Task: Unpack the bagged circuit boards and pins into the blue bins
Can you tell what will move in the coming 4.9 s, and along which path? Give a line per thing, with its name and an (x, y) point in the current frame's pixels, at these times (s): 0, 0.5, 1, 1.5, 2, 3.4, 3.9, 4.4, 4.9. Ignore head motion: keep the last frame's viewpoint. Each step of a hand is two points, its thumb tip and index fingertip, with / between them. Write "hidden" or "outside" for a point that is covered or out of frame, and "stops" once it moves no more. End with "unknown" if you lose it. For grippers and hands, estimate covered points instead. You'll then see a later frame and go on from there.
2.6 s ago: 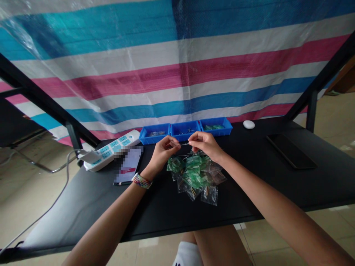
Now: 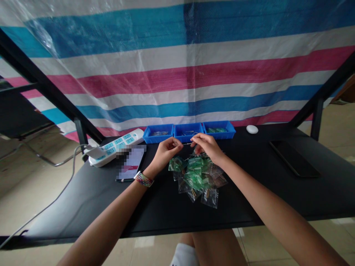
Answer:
thin metal pin: (187, 144) (186, 144) (196, 130) hidden hidden hidden hidden hidden hidden
thin metal pin: hidden hidden hidden (188, 151) (188, 144) (186, 143) (187, 144) (197, 130) hidden
left hand: (184, 146)/(181, 147) (184, 146)/(181, 144) (187, 159)/(187, 158) (185, 156)/(188, 152) (185, 148)/(183, 147) (184, 146)/(181, 147) (184, 147)/(180, 147) (184, 155)/(182, 153) (178, 161)/(185, 159)
right hand: (192, 139)/(192, 141) (190, 144)/(192, 144) (202, 132)/(199, 131) (203, 136)/(198, 136) (191, 141)/(190, 148) (192, 144)/(192, 142) (192, 142)/(193, 143) (202, 131)/(202, 132) (203, 136)/(199, 137)

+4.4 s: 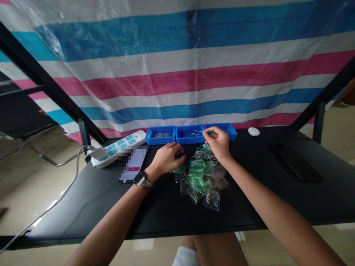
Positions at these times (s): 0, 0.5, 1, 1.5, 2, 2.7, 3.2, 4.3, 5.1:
bagged green circuit board: (179, 168) (179, 168) (179, 163) (182, 146) (187, 143) (187, 142) (204, 131) (215, 131) (215, 131)
bagged green circuit board: hidden hidden hidden (176, 166) (176, 166) (176, 166) (176, 166) (182, 145) (187, 147)
left hand: (186, 157)/(184, 154) (180, 163)/(186, 161) (182, 154)/(184, 149) (179, 142)/(173, 142) (179, 139)/(182, 157) (183, 143)/(184, 148) (183, 151)/(185, 151) (182, 146)/(178, 144) (185, 143)/(180, 147)
right hand: (203, 133)/(204, 134) (205, 137)/(200, 138) (201, 141)/(198, 142) (185, 152)/(185, 149) (196, 144)/(191, 145) (198, 142)/(194, 134) (206, 130)/(207, 130) (189, 148)/(187, 145) (188, 147)/(187, 146)

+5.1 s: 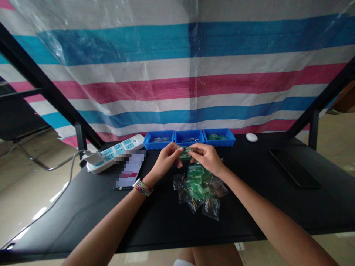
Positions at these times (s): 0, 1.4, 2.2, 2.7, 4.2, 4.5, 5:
bagged green circuit board: (186, 154) (196, 142) (214, 137) stops
left hand: (184, 149)/(179, 154) (186, 155)/(186, 153) (189, 166)/(196, 165) (187, 163)/(195, 162) (183, 149)/(184, 161) (185, 150)/(182, 162) (187, 155)/(183, 156)
right hand: (187, 154)/(186, 152) (200, 141)/(199, 139) (201, 154)/(196, 155) (196, 158)/(194, 161) (191, 156)/(194, 156) (192, 158)/(194, 157) (193, 150)/(194, 152)

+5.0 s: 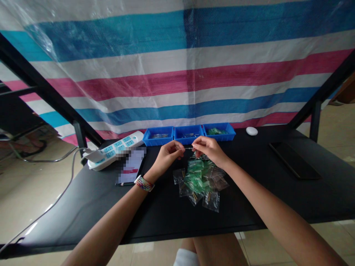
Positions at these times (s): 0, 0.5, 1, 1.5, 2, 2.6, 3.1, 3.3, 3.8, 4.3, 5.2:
thin metal pin: (189, 149) (197, 135) hidden hidden hidden hidden hidden hidden hidden hidden hidden
small clear bag of pins: (179, 177) (179, 177) (179, 175) (184, 152) (186, 149) (185, 149) (186, 147) (186, 146) (185, 147) (186, 150) (161, 139)
left hand: (187, 150)/(183, 151) (186, 155)/(183, 155) (178, 172)/(179, 172) (181, 150)/(178, 151) (184, 150)/(182, 151) (182, 145)/(185, 157) (186, 151)/(183, 150) (185, 149)/(182, 149) (186, 149)/(182, 155) (182, 148)/(184, 151) (159, 137)/(159, 135)
right hand: (193, 145)/(194, 146) (200, 136)/(202, 136) (209, 133)/(205, 134) (194, 144)/(193, 145) (190, 148)/(192, 148) (191, 148)/(189, 149) (192, 148)/(189, 148) (194, 143)/(192, 137) (189, 150)/(189, 149) (192, 150)/(185, 150) (197, 156)/(194, 157)

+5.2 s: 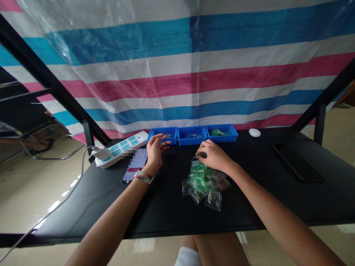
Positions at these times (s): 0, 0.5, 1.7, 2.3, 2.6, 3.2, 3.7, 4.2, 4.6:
thin metal pin: hidden hidden (192, 147) (192, 149) (201, 135) hidden hidden hidden hidden
left hand: (163, 137)/(163, 136) (170, 141)/(169, 140) (189, 151)/(183, 152) (190, 152)/(185, 150) (191, 157)/(194, 153) (194, 160)/(200, 158) (194, 160)/(200, 158) (191, 150)/(192, 156) (191, 151)/(190, 153)
right hand: (200, 156)/(197, 157) (200, 155)/(199, 158) (197, 143)/(197, 147) (194, 150)/(198, 148) (205, 136)/(207, 137) (203, 143)/(201, 143) (204, 153)/(202, 155) (200, 149)/(200, 149) (198, 149)/(197, 147)

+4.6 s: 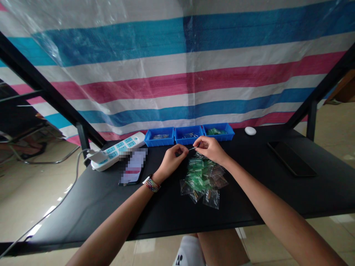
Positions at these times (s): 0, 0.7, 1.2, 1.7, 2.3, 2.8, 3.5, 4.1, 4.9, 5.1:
thin metal pin: (191, 149) (189, 148) (189, 149) (191, 146) (212, 131) hidden hidden hidden hidden hidden
left hand: (188, 151)/(187, 153) (187, 150)/(185, 149) (186, 148)/(187, 157) (188, 150)/(185, 153) (191, 155)/(194, 153) (193, 159)/(199, 156) (194, 158)/(195, 159) (187, 151)/(187, 150) (191, 152)/(190, 143) (190, 151)/(187, 140)
right hand: (195, 149)/(195, 147) (192, 149)/(194, 148) (193, 150)/(193, 149) (197, 140)/(196, 143) (206, 132)/(208, 132) (202, 136)/(198, 131) (198, 142)/(194, 143) (195, 146)/(192, 147) (189, 148)/(192, 153) (189, 149)/(191, 152)

